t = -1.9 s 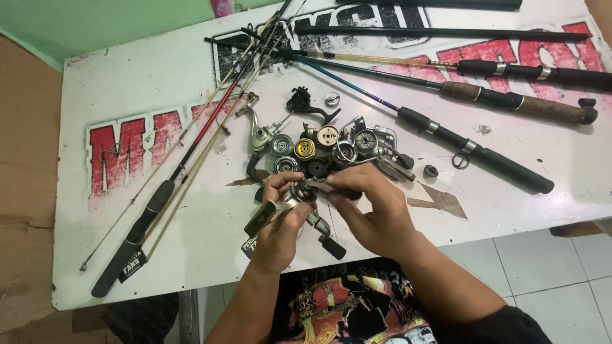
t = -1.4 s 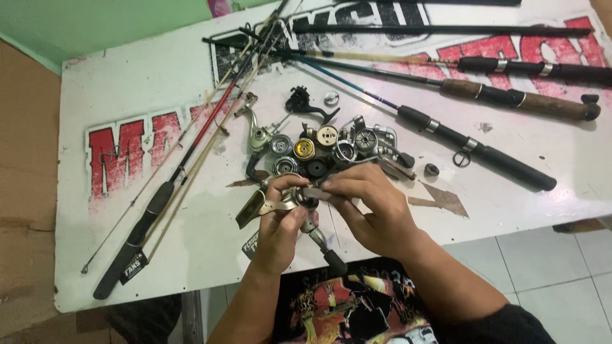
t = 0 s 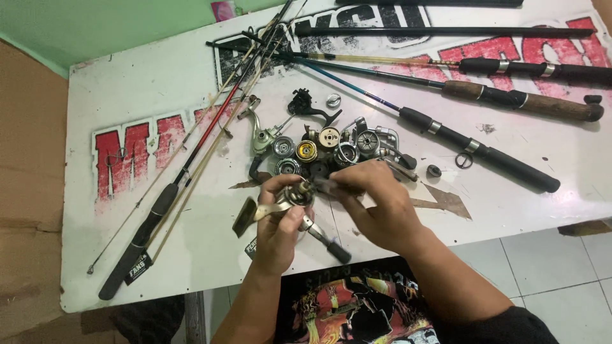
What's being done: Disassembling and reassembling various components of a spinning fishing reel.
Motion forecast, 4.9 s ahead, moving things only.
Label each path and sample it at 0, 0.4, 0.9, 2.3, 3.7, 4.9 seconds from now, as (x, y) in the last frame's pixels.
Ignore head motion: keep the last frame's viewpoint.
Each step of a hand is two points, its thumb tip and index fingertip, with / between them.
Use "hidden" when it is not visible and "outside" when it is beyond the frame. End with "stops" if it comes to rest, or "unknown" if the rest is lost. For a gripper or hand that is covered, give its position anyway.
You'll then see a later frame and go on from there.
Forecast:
folded brown sandpaper piece: (329, 187) (335, 202) (341, 194) (319, 196) (311, 197) (369, 171)
left hand: (298, 211)/(296, 182) (314, 210)/(284, 179) (308, 221)/(298, 171) (320, 207)/(294, 180) (319, 201)/(289, 179) (300, 202)/(276, 175)
right hand: (336, 190)/(333, 178) (326, 208)/(324, 189) (334, 196)/(335, 181) (336, 190)/(329, 190) (334, 195)/(321, 196) (380, 165)/(367, 142)

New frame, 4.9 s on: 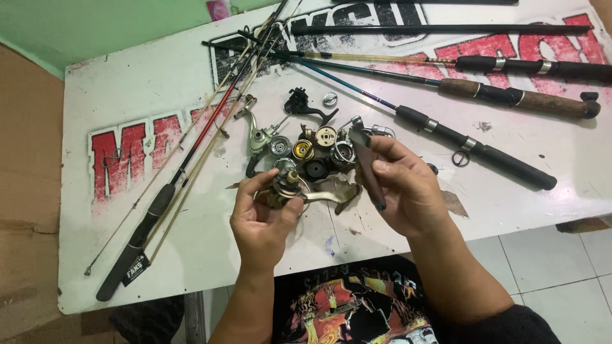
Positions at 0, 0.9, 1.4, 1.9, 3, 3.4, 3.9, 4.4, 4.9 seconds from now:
silver spinning reel body with crank handle: (287, 188) (297, 191) (284, 183) (291, 184) (296, 179) (296, 181) (298, 185) (301, 191) (291, 189)
folded brown sandpaper piece: (367, 170) (319, 193) (338, 181) (338, 191) (339, 194) (340, 197) (343, 200) (351, 189) (349, 186)
left hand: (298, 202)/(275, 174) (285, 199)/(295, 169) (264, 176)/(293, 167) (274, 185)/(297, 161) (306, 197)/(282, 159) (314, 204)/(284, 166) (318, 206)/(281, 166) (320, 206)/(287, 169) (314, 205)/(288, 163)
right hand: (378, 165)/(366, 141) (333, 194)/(317, 188) (329, 201)/(331, 173) (321, 204)/(325, 196) (323, 196)/(326, 187) (328, 191)/(326, 181) (329, 193)/(325, 183) (327, 202)/(326, 197) (326, 204)/(326, 185)

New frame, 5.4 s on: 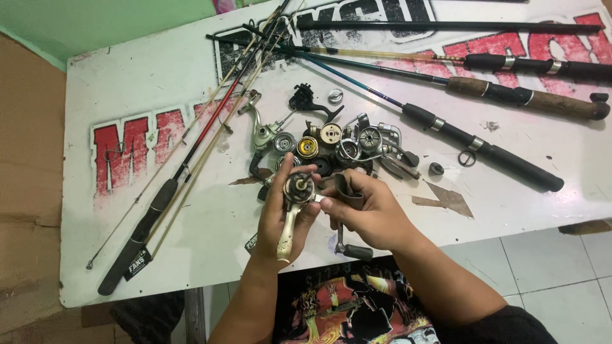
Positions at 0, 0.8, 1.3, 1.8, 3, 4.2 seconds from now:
folded brown sandpaper piece: (347, 192) (333, 185) (322, 190) (319, 187) (335, 180) (334, 190)
left hand: (317, 204)/(288, 156) (282, 195)/(298, 159) (284, 196)/(292, 173) (282, 193)/(296, 178) (275, 193)/(281, 170) (311, 198)/(290, 165)
right hand: (315, 203)/(319, 200) (331, 191)/(323, 170) (325, 197)/(319, 184) (324, 197)/(322, 184) (339, 185)/(335, 172) (324, 193)/(325, 202)

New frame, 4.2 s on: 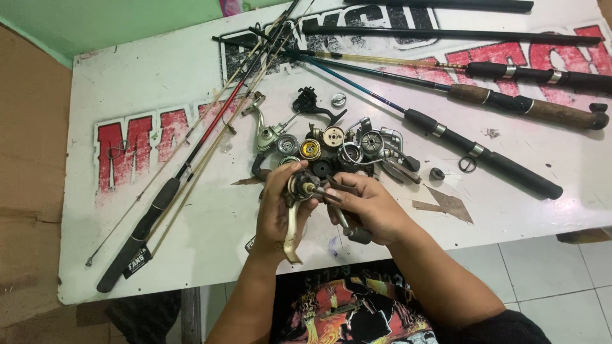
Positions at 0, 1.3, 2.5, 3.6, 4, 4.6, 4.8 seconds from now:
left hand: (314, 198)/(293, 165) (299, 216)/(303, 182) (322, 217)/(297, 180) (315, 209)/(290, 184) (321, 209)/(296, 186) stops
right hand: (327, 193)/(327, 202) (326, 188)/(324, 180) (336, 191)/(333, 178) (333, 195)/(319, 196) (336, 197)/(322, 198) stops

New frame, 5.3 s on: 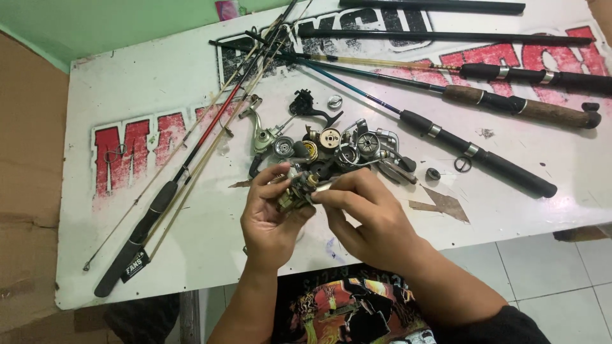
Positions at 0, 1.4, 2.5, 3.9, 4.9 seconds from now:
silver spinning reel body with crank handle: (298, 190) (299, 189) (284, 181) (289, 190) (274, 188)
folded brown sandpaper piece: hidden hidden (323, 182) (346, 190) (339, 187)
left hand: (312, 210)/(287, 185) (308, 205)/(291, 182) (266, 188)/(285, 166) (285, 205)/(308, 184) (257, 194)/(292, 179)
right hand: (329, 198)/(316, 201) (337, 197)/(323, 195) (324, 189)/(318, 171) (331, 201)/(330, 186) (326, 197)/(321, 180)

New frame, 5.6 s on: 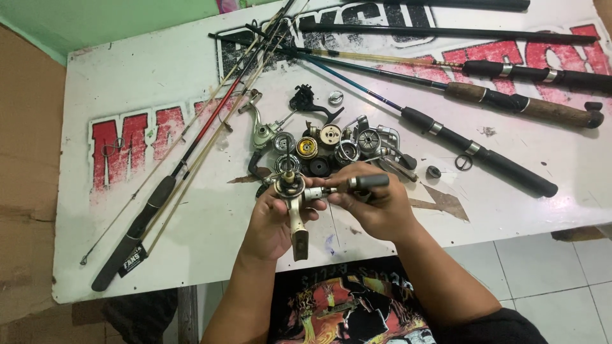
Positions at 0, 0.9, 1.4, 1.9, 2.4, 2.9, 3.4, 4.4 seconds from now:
silver spinning reel body with crank handle: (291, 190) (294, 191) (259, 185) (277, 185) (267, 180) (272, 180) (302, 190) (307, 185)
folded brown sandpaper piece: (359, 196) (358, 182) (411, 168) (356, 174) (363, 183) hidden hidden hidden
small grey rag: hidden hidden (345, 185) (345, 185) (345, 185) (346, 172) (312, 190) (319, 187)
left hand: (278, 202)/(312, 181) (285, 205)/(318, 181) (265, 203)/(270, 175) (284, 202)/(287, 170) (279, 193)/(275, 163) (285, 196)/(279, 168) (317, 201)/(304, 167) (329, 196)/(314, 166)
right hand: (329, 193)/(328, 186) (333, 181)/(331, 177) (413, 148)/(414, 127) (360, 181)/(354, 161) (377, 177)/(374, 163) (356, 176)/(356, 168) (317, 197)/(309, 191) (329, 192)/(327, 175)

